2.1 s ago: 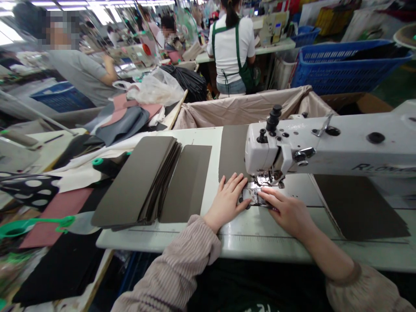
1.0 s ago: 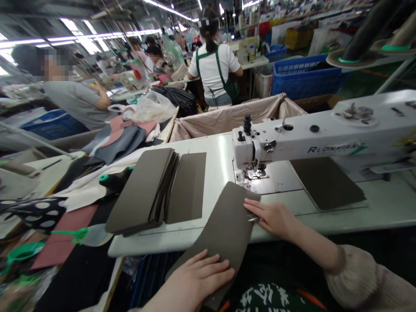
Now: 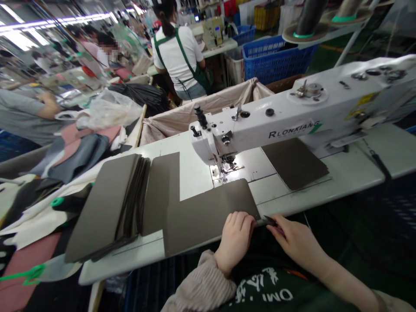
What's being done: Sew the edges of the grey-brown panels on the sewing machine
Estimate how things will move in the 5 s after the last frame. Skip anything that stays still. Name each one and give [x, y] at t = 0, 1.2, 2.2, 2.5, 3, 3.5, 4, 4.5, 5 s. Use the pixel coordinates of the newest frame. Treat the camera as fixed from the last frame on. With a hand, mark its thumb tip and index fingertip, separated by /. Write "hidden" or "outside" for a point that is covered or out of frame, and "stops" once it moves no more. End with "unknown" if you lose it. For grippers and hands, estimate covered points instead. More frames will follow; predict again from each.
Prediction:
grey-brown panel: [209, 217] [209, 217] [212, 216] [216, 216] [213, 240] [33, 207] [104, 202] stops
grey-brown panel: [294, 162] [294, 162] [294, 162] [294, 162] [294, 162] [294, 162] [292, 162] [235, 236] [221, 233]
small thread snips: [271, 222] [264, 222] [263, 227] [270, 217] [260, 193] [286, 188] [311, 183] [231, 245] [229, 189]
left hand: [252, 224]/[255, 225] [254, 221]/[255, 224] [213, 253]/[213, 227] [175, 248]/[184, 234] [142, 241]/[150, 236] outside [135, 229]/[133, 211] [246, 224]/[250, 202] [222, 206]/[219, 184]
right hand: [272, 228]/[271, 228] [266, 227]/[268, 229] [259, 225]/[248, 210] [265, 218]/[255, 214] [250, 199]/[251, 200] [281, 194]/[277, 179] [308, 186]/[297, 176] [218, 254]/[219, 253] [233, 188]/[223, 178]

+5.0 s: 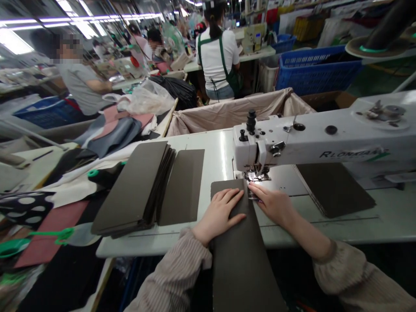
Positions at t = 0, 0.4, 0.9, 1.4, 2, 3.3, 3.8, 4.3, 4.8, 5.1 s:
grey-brown panel: [240, 244] [240, 236] [240, 234] [238, 232] [236, 215] [232, 182] [229, 170] [226, 162] [225, 155] [225, 155]
left hand: [245, 216]/[245, 192] [248, 212]/[248, 188] [249, 211]/[248, 189] [247, 209]/[248, 188] [244, 205]/[248, 191] [243, 204]/[248, 190] [243, 203]/[247, 189] [243, 201]/[246, 187] [244, 197]/[244, 177] [245, 196]/[243, 176]

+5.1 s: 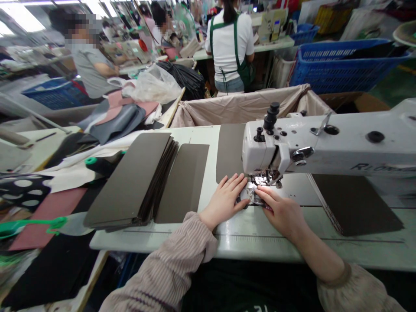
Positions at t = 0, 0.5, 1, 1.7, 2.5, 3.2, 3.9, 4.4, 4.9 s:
grey-brown panel: [231, 153] [231, 153] [231, 153] [223, 210] [231, 225] [233, 227] [236, 222] stops
small thread snips: [263, 205] [262, 205] [261, 204] [261, 207] [333, 273] [309, 261] [318, 270] [299, 263] [294, 262]
left hand: [250, 201]/[250, 179] [250, 201]/[250, 179] [250, 201]/[248, 175] [246, 266]/[245, 226] [283, 267]/[288, 256] [289, 258]/[291, 257] [285, 257]/[287, 262] [288, 263]/[289, 268] [221, 259]/[231, 232]
right hand: [267, 205]/[256, 191] [267, 205]/[256, 190] [267, 205]/[256, 191] [266, 210]/[253, 195] [321, 271]/[319, 265] [299, 260]/[289, 242] [312, 273]/[310, 269] [297, 263]/[299, 270] [299, 264]/[284, 244]

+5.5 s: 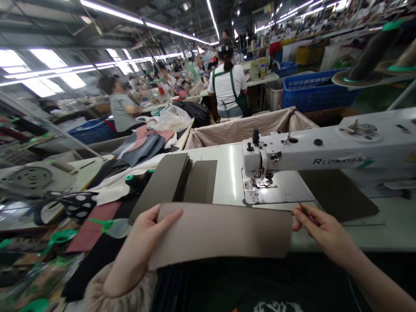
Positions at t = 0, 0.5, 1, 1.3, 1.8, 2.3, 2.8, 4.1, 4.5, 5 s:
grey-brown panel: [221, 232] [165, 183] [160, 187] stops
grey-brown panel: [337, 195] [337, 195] [334, 193] [326, 193] [243, 244] [249, 232] [248, 231] [246, 217] [245, 208] [243, 196]
small thread snips: [308, 214] [327, 217] [342, 219] [331, 232] [258, 207] [263, 201] stops
left hand: [174, 214]/[172, 210] [167, 209]/[171, 195] [184, 205]/[177, 188] [229, 207]/[231, 189] [254, 236]/[259, 216] [256, 213]/[257, 193] [257, 215]/[257, 193] [253, 208]/[256, 196] stops

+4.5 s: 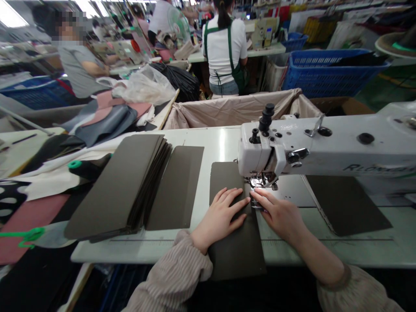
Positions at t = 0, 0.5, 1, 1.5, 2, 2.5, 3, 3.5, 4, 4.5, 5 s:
grey-brown panel: [235, 215] [234, 200] [232, 183] [229, 172] [226, 163] [226, 156] [225, 156] [226, 155] [222, 174] [210, 265] [232, 231]
small thread snips: [258, 206] [258, 206] [257, 207] [258, 207] [259, 207] [260, 207] [259, 207] [259, 207] [260, 208] [257, 253] [341, 277]
left hand: [245, 215]/[251, 200] [244, 214]/[250, 199] [243, 212]/[250, 199] [242, 210]/[249, 197] [244, 207]/[247, 192] [246, 203]/[246, 183] [246, 203]/[246, 181] [246, 203]/[246, 181] [252, 222]/[241, 188] outside [279, 266]/[291, 252]
right hand: [264, 208]/[252, 193] [264, 208]/[252, 193] [264, 208]/[252, 193] [265, 209]/[253, 193] [265, 208]/[253, 193] [265, 208]/[253, 194] [266, 208]/[254, 194] [266, 208]/[253, 194] [268, 208]/[255, 194] [269, 255]/[249, 232] [323, 266]/[315, 262]

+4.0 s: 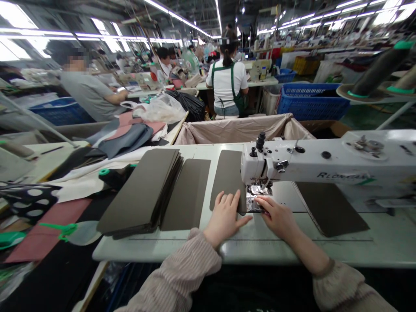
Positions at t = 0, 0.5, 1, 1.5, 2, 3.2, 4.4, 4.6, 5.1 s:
grey-brown panel: [228, 180] [215, 249] [227, 225] [228, 225] [230, 226] [220, 246] [142, 186] stops
grey-brown panel: [332, 208] [332, 208] [332, 208] [332, 208] [332, 208] [332, 208] [330, 205] [327, 208] [236, 257]
small thread snips: [259, 211] [257, 249] [326, 266] [292, 265] [300, 262] hidden [338, 232] [332, 252] [256, 221]
left hand: [252, 222]/[243, 193] [193, 304]/[222, 295] [276, 259]/[285, 246] [283, 256]/[281, 256] [275, 295]/[254, 286] [159, 236]/[161, 230] [185, 220]/[192, 205] [231, 225]/[240, 214] [248, 251]/[256, 232]
right hand: [266, 211]/[255, 199] [268, 252]/[250, 230] [312, 257]/[306, 256] [293, 272]/[296, 276] [289, 263]/[290, 256] unknown

